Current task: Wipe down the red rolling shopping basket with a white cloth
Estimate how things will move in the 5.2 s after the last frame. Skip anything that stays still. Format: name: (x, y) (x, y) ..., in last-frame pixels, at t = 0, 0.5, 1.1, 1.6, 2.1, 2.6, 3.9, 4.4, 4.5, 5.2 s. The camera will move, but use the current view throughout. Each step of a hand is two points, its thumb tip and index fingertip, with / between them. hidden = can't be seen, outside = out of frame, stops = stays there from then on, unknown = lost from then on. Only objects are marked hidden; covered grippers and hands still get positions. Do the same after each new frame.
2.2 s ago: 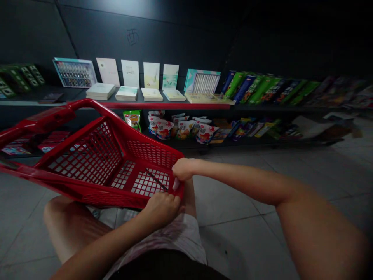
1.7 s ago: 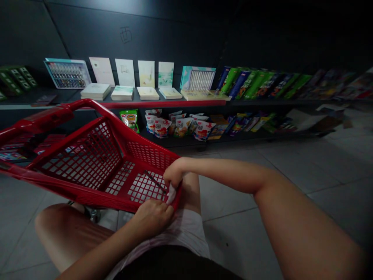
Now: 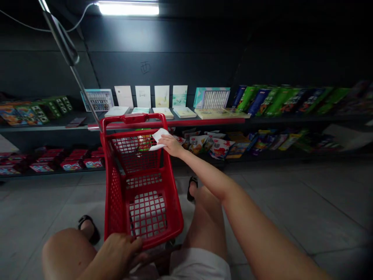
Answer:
red rolling shopping basket: (142, 183) (129, 178) (115, 175) (115, 175) (117, 169) (123, 169) (125, 172) (124, 176) (123, 176) (116, 190)
white cloth: (159, 138) (167, 115) (157, 140) (148, 141) (116, 263) (143, 190) hidden (169, 136) (166, 149) (176, 145)
left hand: (141, 253)/(138, 252) (128, 236)/(126, 218) (124, 211)/(121, 215) (123, 211)/(120, 215) (126, 219)/(121, 214) (130, 210)/(125, 213) (132, 216)/(127, 223) (134, 218)/(130, 224) (132, 222)/(129, 228) (108, 254)/(110, 257)
right hand: (164, 146)/(158, 144) (176, 123)/(173, 117) (158, 141)/(159, 134) (150, 149)/(152, 138) (122, 253)/(113, 249) (140, 197)/(142, 184) unknown

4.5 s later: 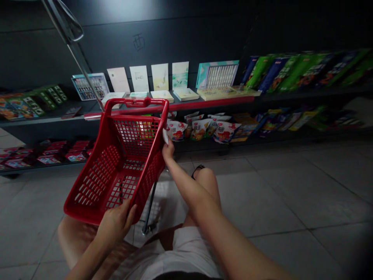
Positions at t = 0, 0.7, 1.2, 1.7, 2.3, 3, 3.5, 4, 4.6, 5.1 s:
red rolling shopping basket: (121, 166) (115, 180) (118, 172) (126, 168) (134, 172) (143, 171) (119, 162) (113, 161) (109, 157) (107, 158)
white cloth: (166, 136) (175, 131) (130, 176) (117, 197) (122, 237) (174, 163) (202, 162) (179, 156) (169, 167) (168, 179)
left hand: (133, 208)/(131, 214) (111, 238)/(114, 240) (113, 223)/(114, 226) (95, 213)/(103, 207) (110, 214)/(107, 226) (169, 241)/(167, 218) (172, 200)/(161, 202) (174, 189)/(167, 186) (161, 187)/(152, 188) (169, 176)/(160, 176)
right hand: (167, 142)/(166, 134) (175, 136)/(173, 125) (142, 177)/(131, 177) (127, 207)/(115, 205) (137, 245)/(125, 244) (185, 168)/(177, 165) (200, 169)/(195, 160) (177, 164)/(173, 160) (168, 175)/(169, 165) (168, 183)/(169, 173)

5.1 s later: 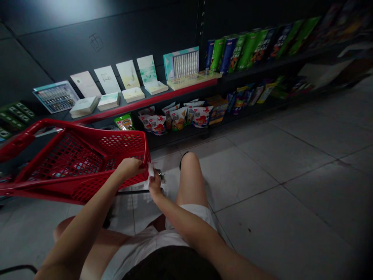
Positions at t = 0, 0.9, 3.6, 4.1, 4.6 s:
red rolling shopping basket: (80, 163) (79, 166) (98, 163) (99, 162) (99, 159)
white cloth: (151, 171) (143, 172) hidden hidden (93, 176)
left hand: (147, 167)/(139, 170) (129, 160)/(123, 164) (109, 176)/(110, 170) (18, 194)/(27, 196) (34, 186)/(41, 197)

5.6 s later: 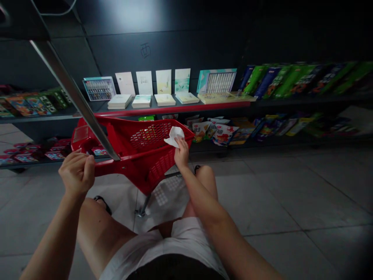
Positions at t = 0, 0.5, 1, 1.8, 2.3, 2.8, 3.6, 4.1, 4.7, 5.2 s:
red rolling shopping basket: (140, 152) (148, 149) (153, 152) (151, 166) (145, 165) (126, 165) (114, 158) (114, 155) (130, 148) (130, 145)
white cloth: (174, 136) (69, 76) (113, 137) (197, 137) (178, 145) (168, 158) (158, 146) (116, 166) (156, 128) (149, 119)
left hand: (93, 160)/(94, 168) (108, 162)/(108, 172) (112, 166)/(113, 174) (111, 222)/(114, 189) (108, 215)/(107, 200) (143, 209)/(124, 194) (152, 174)/(144, 155) (87, 191)/(83, 189) (140, 181)/(137, 161) (145, 165)/(136, 163)
right hand: (177, 146)/(172, 137) (96, 105)/(73, 87) (123, 144)/(106, 141) (197, 146)/(191, 141) (180, 155)/(174, 148) (168, 168)/(164, 160) (167, 156)/(155, 149) (132, 175)/(121, 164) (163, 139)/(154, 132) (158, 120)/(153, 120)

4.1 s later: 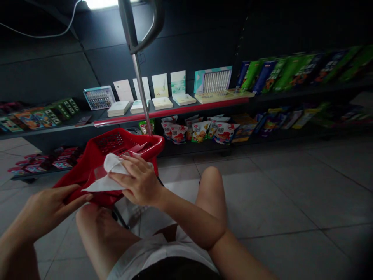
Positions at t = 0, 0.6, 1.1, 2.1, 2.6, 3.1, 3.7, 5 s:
red rolling shopping basket: (112, 162) (125, 155) (126, 151) (129, 164) (128, 165) (127, 168) (131, 169) (145, 161)
white cloth: (112, 173) (150, 133) (145, 124) (167, 156) (141, 127) (150, 126) (157, 125) (161, 169)
left hand: (86, 198)/(84, 196) (135, 186)/(133, 166) (141, 170)/(133, 168) (137, 172)/(130, 177) (156, 166)/(151, 168) (162, 163)/(158, 166) (169, 167)/(166, 170) (149, 178)/(154, 177)
right hand: (127, 180)/(117, 170) (157, 143)/(149, 137) (153, 125)/(149, 125) (178, 159)/(169, 156) (150, 134)/(144, 128) (155, 131)/(154, 128) (162, 128)/(160, 125) (167, 177)/(161, 175)

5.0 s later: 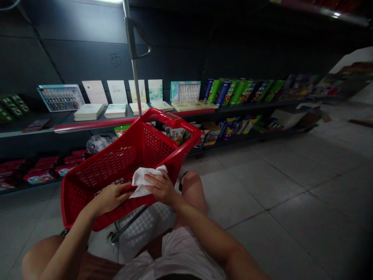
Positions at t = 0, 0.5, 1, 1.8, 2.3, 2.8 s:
red rolling shopping basket: (125, 173) (118, 177) (102, 186) (100, 177) (105, 175) (100, 175)
white cloth: (145, 180) (153, 167) (160, 151) (146, 166) (141, 180) (136, 195)
left hand: (132, 192)/(136, 190) (139, 190)/(140, 190) (128, 193)/(129, 196) (130, 187)/(127, 189) (132, 189)/(127, 192) (131, 183)/(123, 183)
right hand: (152, 188)/(144, 186) (158, 175)/(152, 169) (157, 161)/(157, 151) (150, 176)/(146, 166) unknown

